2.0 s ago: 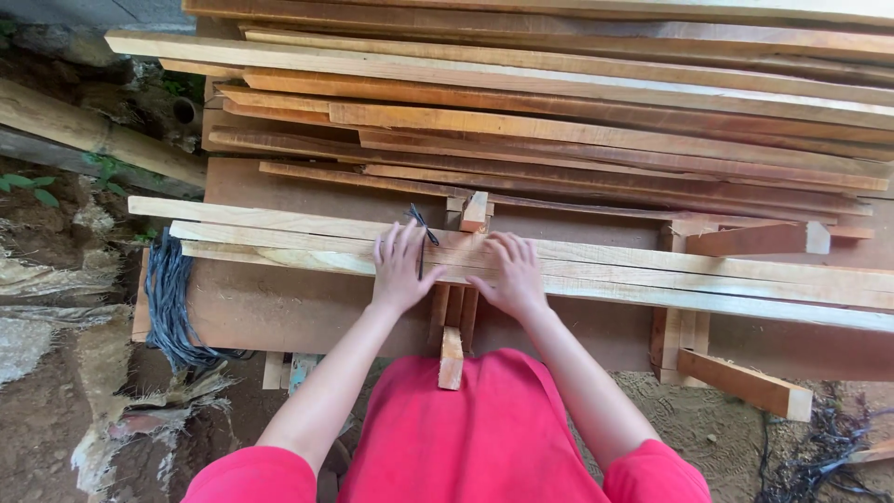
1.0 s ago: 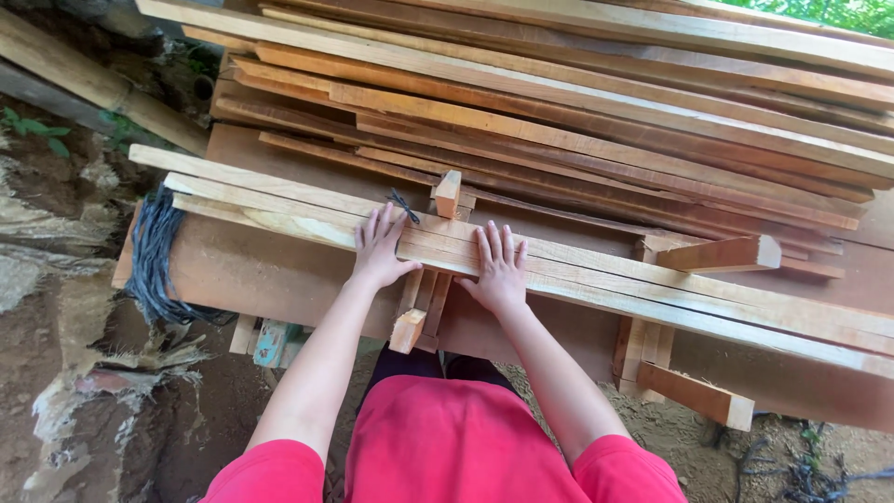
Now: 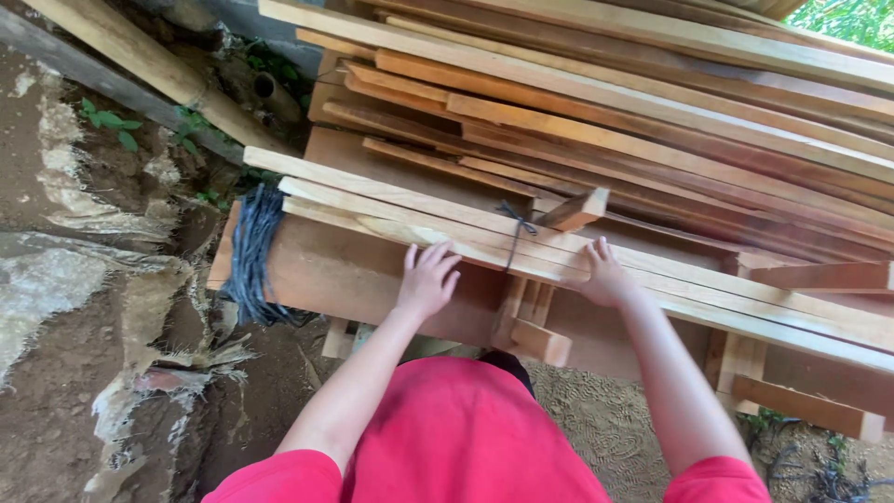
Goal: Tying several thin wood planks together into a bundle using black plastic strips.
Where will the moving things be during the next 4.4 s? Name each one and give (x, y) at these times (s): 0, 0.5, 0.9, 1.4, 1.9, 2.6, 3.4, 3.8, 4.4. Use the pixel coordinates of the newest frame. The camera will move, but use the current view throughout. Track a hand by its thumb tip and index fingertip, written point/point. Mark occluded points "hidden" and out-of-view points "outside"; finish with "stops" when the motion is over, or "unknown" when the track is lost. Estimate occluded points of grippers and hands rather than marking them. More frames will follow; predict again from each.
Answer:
black plastic strip: hidden hidden hidden hidden (335, 262) (494, 210) (743, 301) (730, 297) (728, 282)
bundle of pale wood planks: (594, 268) (579, 255) (579, 255) (579, 255) (579, 255) (579, 255) (602, 282) (590, 285) (592, 292)
left hand: (459, 279)/(459, 261) (264, 263)/(265, 259) (252, 268)/(250, 264) (257, 264)/(252, 268) (337, 298)/(335, 295) (451, 223)/(449, 218) (655, 328)/(666, 260) (623, 310)/(660, 261) (631, 313)/(660, 267)
right hand: (557, 283)/(590, 235) (353, 270)/(365, 245) (295, 272)/(307, 267) (296, 265)/(309, 261) (312, 237)/(319, 243) (493, 218)/(490, 226) (746, 303)/(741, 302) (726, 294)/(732, 289) (725, 283)/(726, 279)

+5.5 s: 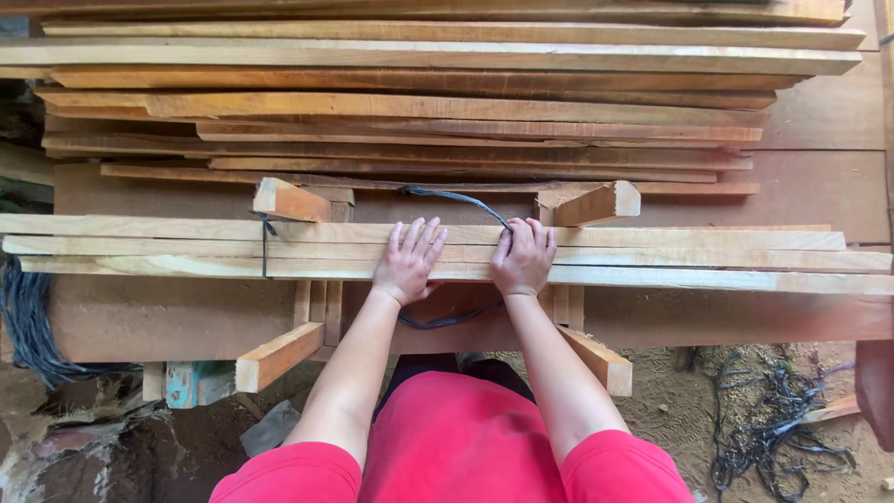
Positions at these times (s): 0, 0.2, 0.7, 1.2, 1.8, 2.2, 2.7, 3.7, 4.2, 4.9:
black plastic strip: (508, 232) (507, 231) (509, 230) (496, 247) (467, 289) (457, 314) (453, 333) (472, 320) (473, 324) (507, 215)
left hand: (434, 285)/(443, 229) (435, 284)/(443, 230) (437, 285)/(445, 229) (459, 254)/(448, 232) (472, 306)/(473, 307) (447, 340)/(441, 345) (457, 221)/(452, 216) (496, 198)/(494, 207) (494, 229)/(489, 226) (492, 228)/(486, 227)
right hand: (506, 231)/(508, 225) (505, 231)/(507, 225) (505, 230)/(507, 224) (502, 250)/(506, 246) (469, 280)/(464, 272) (463, 316)/(461, 317) (482, 288)/(475, 292) (476, 294)/(470, 308) (484, 296)/(483, 314) (526, 121)/(517, 141)

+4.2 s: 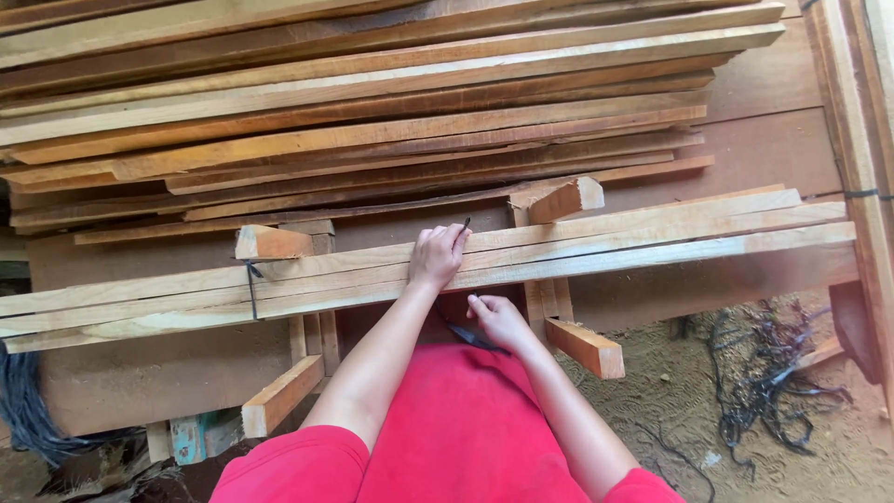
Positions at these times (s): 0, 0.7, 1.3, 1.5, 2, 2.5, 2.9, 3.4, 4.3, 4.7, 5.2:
black plastic strip: (465, 330) (479, 219) (468, 213) (463, 215) (486, 219) (489, 257) (509, 230) (469, 204) (493, 223) stops
left hand: (469, 233)/(464, 232) (467, 233)/(461, 233) (467, 237)/(468, 230) (467, 233)/(464, 234) (458, 210)/(462, 218) (475, 200)/(478, 207) (484, 208)/(486, 215) (498, 222)/(496, 222) (489, 208)/(479, 233) (480, 213)/(480, 226) (497, 211)/(475, 231)
right hand: (472, 300)/(473, 318) (480, 126)/(475, 147) (506, 146)/(494, 157) (472, 232)/(478, 225) (486, 230)/(487, 229) (493, 281)/(489, 277) (506, 240)/(497, 237) (490, 221)/(489, 228) (501, 220)/(492, 216) stops

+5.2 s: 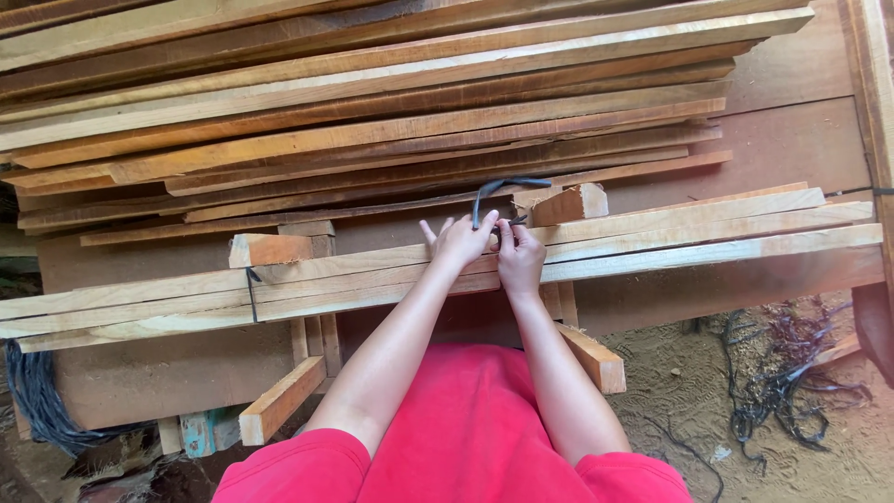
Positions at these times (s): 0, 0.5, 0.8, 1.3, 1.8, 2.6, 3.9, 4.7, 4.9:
left hand: (497, 215)/(476, 233) (498, 230)/(500, 226) (497, 221)/(497, 221) (492, 226)/(490, 225) (493, 221)/(488, 225) (487, 202)/(486, 212) (477, 198)/(483, 207) (497, 206)/(500, 215) (493, 212)/(495, 215)
right hand: (503, 222)/(497, 224) (508, 211)/(506, 221) (503, 219)/(513, 222) (500, 234)/(498, 228) (489, 238)/(487, 236) (489, 258)/(489, 264) (483, 255)/(479, 253) (483, 251)/(481, 252) (488, 246)/(485, 249)

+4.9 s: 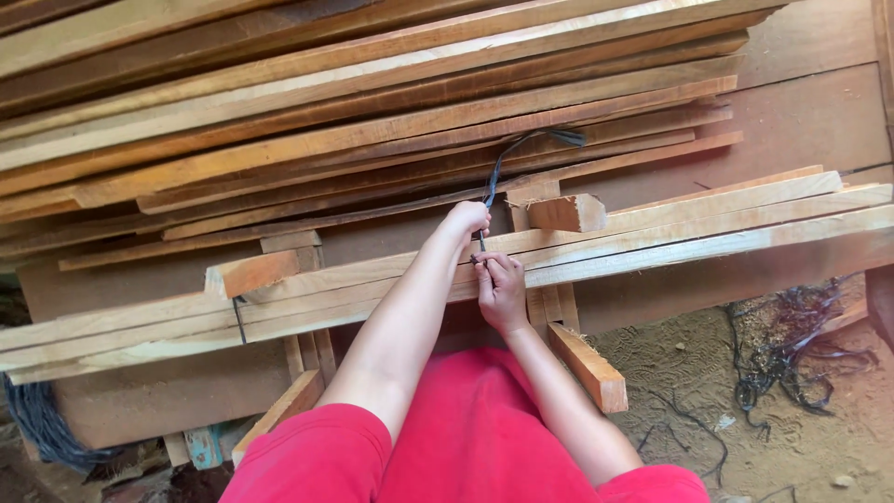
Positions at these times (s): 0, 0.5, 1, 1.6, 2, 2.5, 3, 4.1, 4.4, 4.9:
left hand: (486, 213)/(490, 216) (477, 210)/(484, 212) (480, 202)/(482, 212) (487, 242)/(489, 236) (486, 246)/(485, 240) (494, 217)/(491, 232) (488, 213)/(491, 221) (483, 221)/(486, 223) (484, 213)/(489, 218) (488, 249)/(485, 245)
right hand: (479, 265)/(477, 267) (485, 238)/(480, 250) (473, 267)/(475, 268) (470, 268)/(473, 268) (467, 269)/(471, 270) (467, 266)/(470, 263) (468, 265)/(471, 266) (479, 270)/(475, 270) (488, 264)/(483, 270) (473, 270)/(480, 276)

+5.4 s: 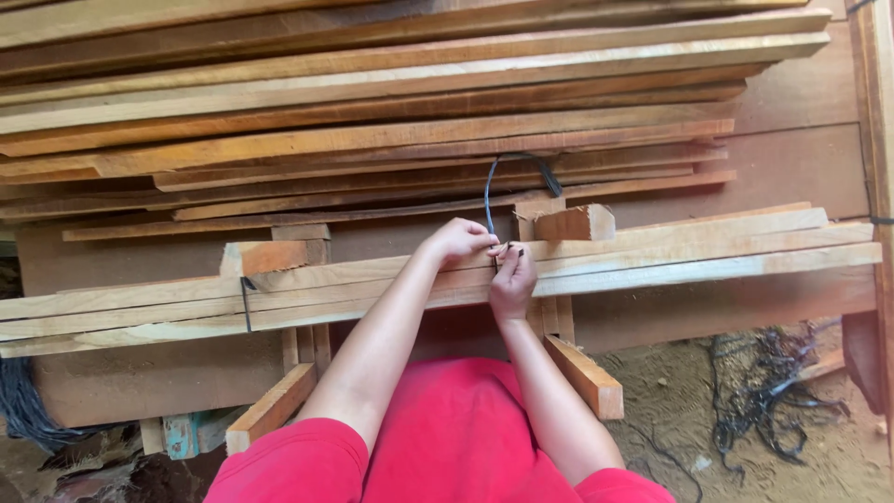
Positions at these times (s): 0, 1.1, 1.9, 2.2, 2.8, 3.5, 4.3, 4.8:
black plastic strip: (494, 243) (486, 238) (508, 226) (508, 228) (490, 240) (496, 243) (489, 243) (489, 250)
left hand: (493, 240)/(492, 242) (478, 224)/(482, 230) (491, 231)/(507, 224) (490, 239)/(496, 235) (490, 243)/(491, 241) (489, 237)/(490, 239) (490, 231)/(488, 236) (486, 225)/(483, 231)
right hand: (513, 246)/(502, 257) (494, 243)/(492, 241) (496, 237)/(491, 239) (500, 234)/(496, 235) (494, 244)/(494, 238) (485, 249)/(499, 247) (491, 243)/(500, 252) (491, 273)/(498, 275)

